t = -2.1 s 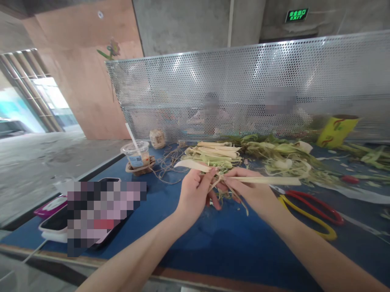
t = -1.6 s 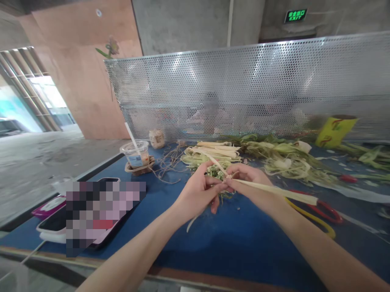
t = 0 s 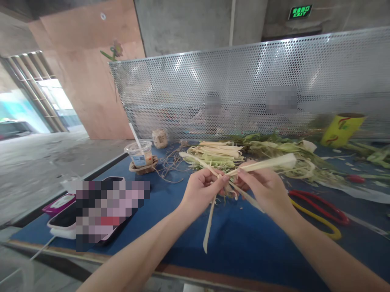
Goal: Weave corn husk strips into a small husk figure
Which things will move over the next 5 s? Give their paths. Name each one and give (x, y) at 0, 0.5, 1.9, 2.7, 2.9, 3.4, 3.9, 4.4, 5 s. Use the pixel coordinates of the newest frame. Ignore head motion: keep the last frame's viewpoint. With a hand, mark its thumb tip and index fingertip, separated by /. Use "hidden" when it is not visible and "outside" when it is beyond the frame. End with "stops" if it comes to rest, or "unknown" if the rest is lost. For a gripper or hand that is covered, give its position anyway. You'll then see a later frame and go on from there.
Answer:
left hand: (230, 177)/(226, 179) (230, 183)/(220, 156) (228, 177)/(225, 175) (229, 181)/(226, 175) (233, 185)/(227, 177) (226, 175)/(222, 175) (221, 169)/(226, 163) (228, 176)/(235, 181) (224, 173)/(229, 168)
right hand: (237, 170)/(237, 177) (230, 182)/(228, 174) (230, 175)/(230, 177) (227, 185)/(229, 186) (228, 184)/(233, 187) (224, 189)/(230, 196) (230, 182)/(232, 186) (235, 172)/(231, 172) (224, 184)/(227, 186)

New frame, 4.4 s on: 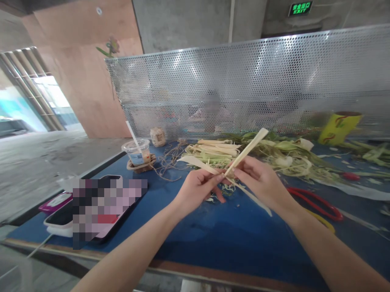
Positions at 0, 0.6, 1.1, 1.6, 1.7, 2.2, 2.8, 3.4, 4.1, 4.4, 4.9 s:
knotted pale corn husk strips: (225, 175) (221, 176) (225, 173) (228, 177) (227, 178) (224, 178) (216, 175) (215, 173) (225, 177) stops
left hand: (224, 174)/(231, 179) (220, 171)/(225, 166) (224, 179)/(227, 164) (230, 182)/(239, 179) (230, 181)/(237, 176) (226, 178)/(230, 178) (219, 171)/(218, 171) (217, 174)/(215, 171) (228, 183)/(229, 181) (229, 184)/(231, 183) (229, 182)/(234, 182)
right hand: (231, 170)/(227, 170) (221, 182)/(223, 184) (227, 173)/(225, 178) (224, 176)/(235, 187) (226, 171)/(233, 186) (227, 171)/(236, 166) (226, 180)/(220, 179) (231, 181)/(225, 177) (228, 175)/(237, 178) (228, 174)/(234, 171) (237, 179)/(220, 177)

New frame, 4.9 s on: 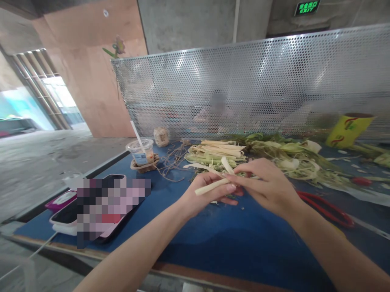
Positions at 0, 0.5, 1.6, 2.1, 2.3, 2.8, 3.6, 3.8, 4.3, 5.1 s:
knotted pale corn husk strips: (230, 179) (236, 199) (234, 189) (233, 187) (233, 184) (242, 189) (243, 190) (243, 191) (244, 192) (246, 190)
left hand: (235, 185)/(240, 184) (251, 206)/(250, 220) (235, 191)/(235, 200) (236, 192)/(237, 199) (236, 198)/(241, 194) (235, 205)/(244, 198) (232, 193)/(241, 191) (234, 195)/(240, 193) (236, 200)/(240, 193) (240, 207)/(248, 175)
right hand: (243, 181)/(226, 179) (232, 186)/(221, 174) (245, 197)/(236, 199) (240, 191)/(241, 194) (240, 187)/(243, 187) (236, 194)/(233, 179) (238, 196)/(230, 178) (241, 198)/(229, 179) (239, 199)/(229, 182) (237, 198)/(227, 172)

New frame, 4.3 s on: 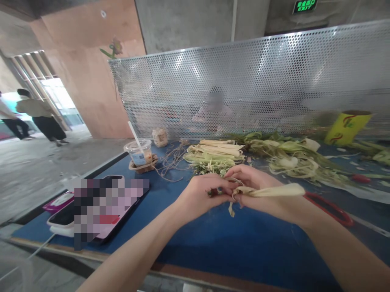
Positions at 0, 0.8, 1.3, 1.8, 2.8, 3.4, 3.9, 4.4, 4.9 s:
knotted pale corn husk strips: (241, 191) (243, 189) (241, 185) (243, 171) (239, 169) (227, 181) (223, 179) (212, 170) (221, 180)
left hand: (234, 200)/(237, 193) (237, 206)/(245, 174) (233, 194)/(230, 162) (226, 180)/(217, 156) (224, 189)/(224, 195) (238, 192)/(236, 173) (230, 182)/(225, 184) (220, 172)/(218, 181) (218, 166)/(216, 155)
right hand: (237, 198)/(226, 182) (235, 198)/(224, 172) (237, 201)/(222, 169) (243, 177)/(242, 170) (237, 175)/(238, 168) (234, 177)/(237, 174) (237, 174)/(241, 155) (236, 185)/(239, 190) (228, 196)/(217, 176)

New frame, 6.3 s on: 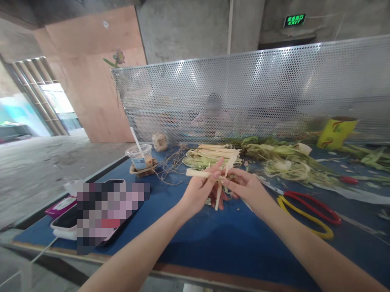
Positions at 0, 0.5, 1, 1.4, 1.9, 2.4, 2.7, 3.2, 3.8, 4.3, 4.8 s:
knotted pale corn husk strips: (222, 176) (230, 175) (232, 174) (222, 179) (225, 183) (225, 180) (225, 178) (220, 178) (224, 181) (218, 178) (216, 175)
left hand: (221, 173)/(217, 159) (227, 191)/(210, 157) (227, 197)/(212, 158) (216, 175)/(221, 181) (220, 189)/(219, 170) (214, 185)/(219, 181) (217, 183)/(219, 186) (222, 187)/(221, 182) (230, 182)/(229, 184) (227, 184)/(224, 183) (218, 173)/(221, 182)
right hand: (222, 179)/(218, 177) (226, 176)/(226, 176) (229, 173)/(231, 173) (217, 184)/(221, 185) (219, 189)/(223, 183) (219, 186)/(221, 182) (220, 182)/(223, 180) (225, 173)/(222, 180) (230, 173)/(229, 181) (228, 177)/(226, 183) (233, 186)/(234, 192)

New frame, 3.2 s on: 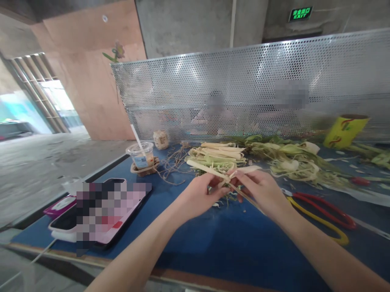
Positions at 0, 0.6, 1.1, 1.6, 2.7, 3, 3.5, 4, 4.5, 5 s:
knotted pale corn husk strips: (227, 178) (231, 182) (224, 179) (223, 175) (232, 175) (229, 177) (230, 181) (229, 187) (229, 183) (232, 186)
left hand: (229, 189)/(228, 183) (238, 184)/(236, 185) (235, 185)/(231, 185) (224, 173)/(227, 183) (225, 172)/(232, 164) (222, 169)/(230, 160) (231, 187)/(229, 173) (230, 193)/(227, 168) (230, 194)/(227, 169) (230, 195)/(229, 172)
right hand: (233, 173)/(228, 181) (238, 173)/(237, 183) (235, 178)/(232, 184) (241, 188)/(241, 193) (232, 176)/(226, 176) (228, 178)/(228, 181) (227, 179)/(225, 180) (227, 192)/(229, 188) (227, 189)/(228, 184) (226, 191)/(225, 186)

